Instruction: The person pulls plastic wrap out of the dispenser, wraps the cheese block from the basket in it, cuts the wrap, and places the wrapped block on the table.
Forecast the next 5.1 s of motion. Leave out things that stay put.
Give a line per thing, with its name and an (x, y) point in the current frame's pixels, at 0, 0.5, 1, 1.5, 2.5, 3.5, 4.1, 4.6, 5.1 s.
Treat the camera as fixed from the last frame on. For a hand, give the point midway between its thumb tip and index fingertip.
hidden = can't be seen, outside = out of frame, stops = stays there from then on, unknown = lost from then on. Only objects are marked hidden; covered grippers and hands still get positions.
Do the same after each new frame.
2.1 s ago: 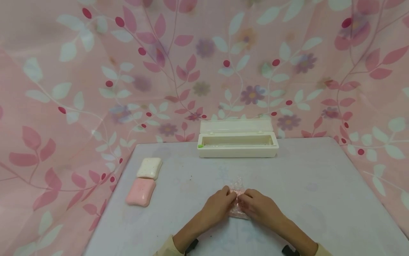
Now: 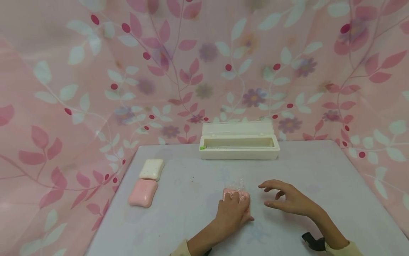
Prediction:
left hand: (249, 213) (237, 209) (239, 208) (233, 203) (233, 202) (234, 208) (233, 207) (230, 199) (230, 197)
right hand: (262, 196) (264, 197) (263, 198) (263, 200) (259, 203) (236, 211) (236, 207) (243, 201) (240, 198)

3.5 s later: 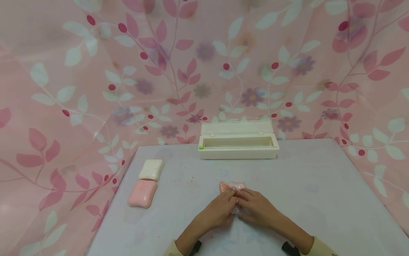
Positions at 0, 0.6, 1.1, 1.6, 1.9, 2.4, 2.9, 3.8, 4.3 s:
pink block in plastic wrap: (233, 193) (233, 193) (235, 195) (235, 197) (236, 199) (236, 199) (235, 198) (237, 198) (239, 211)
left hand: (234, 207) (232, 206) (229, 199) (229, 197) (231, 197) (232, 205) (228, 209) (230, 199) (230, 206)
right hand: (236, 211) (236, 207) (242, 200) (239, 197) (237, 198) (238, 204) (240, 204) (243, 198) (244, 203)

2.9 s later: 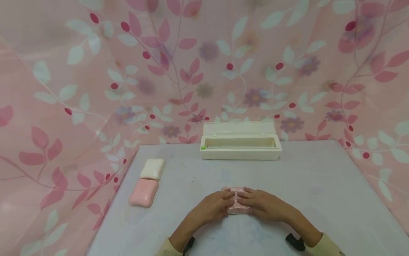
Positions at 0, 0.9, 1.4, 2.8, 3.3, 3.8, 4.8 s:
pink block in plastic wrap: (237, 200) (239, 200) (241, 212) (306, 203) stops
left hand: (230, 210) (232, 200) (231, 207) (224, 208) (215, 182) (216, 146) (220, 145)
right hand: (242, 206) (244, 199) (246, 205) (313, 204) (297, 183) (264, 146) (265, 143)

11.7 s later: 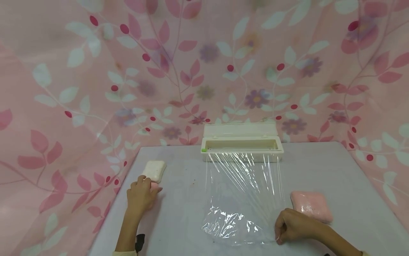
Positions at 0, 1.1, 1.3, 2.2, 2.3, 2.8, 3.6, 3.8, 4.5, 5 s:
pink block: (146, 195) (151, 194) (163, 193) (230, 185) (235, 187) (246, 198) stops
clear plastic wrap sheet: (243, 198) (244, 199) (243, 199) (244, 200) (244, 201) (244, 200) (244, 199) (244, 200) (245, 198) (244, 186)
left hand: (154, 188) (151, 194) (162, 194) (226, 192) (231, 195) (242, 205) (236, 209) (226, 226) (209, 228) (211, 198)
right hand: (278, 244) (279, 244) (278, 244) (279, 244) (279, 245) (279, 244) (277, 244) (277, 244) (278, 242) (276, 204)

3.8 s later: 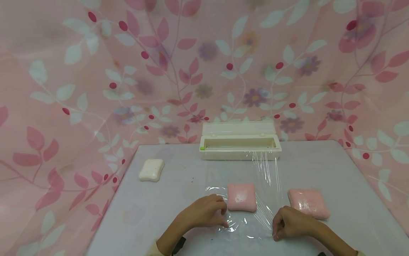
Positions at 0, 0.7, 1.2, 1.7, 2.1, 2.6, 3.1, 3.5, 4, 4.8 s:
pink block: (242, 198) (242, 198) (242, 198) (242, 198) (242, 198) (243, 194) (243, 193) (241, 178) (240, 166) (239, 164)
clear plastic wrap sheet: (242, 198) (243, 196) (242, 184) (243, 182) (242, 182) (241, 181) (241, 180) (241, 170) (240, 164) (239, 162)
left hand: (224, 224) (208, 226) (210, 196) (213, 192) (211, 188) (231, 201) (231, 200) (228, 179) (229, 159) (226, 157)
right hand: (275, 241) (276, 239) (274, 201) (268, 192) (265, 185) (252, 194) (249, 194) (248, 177) (248, 160) (248, 158)

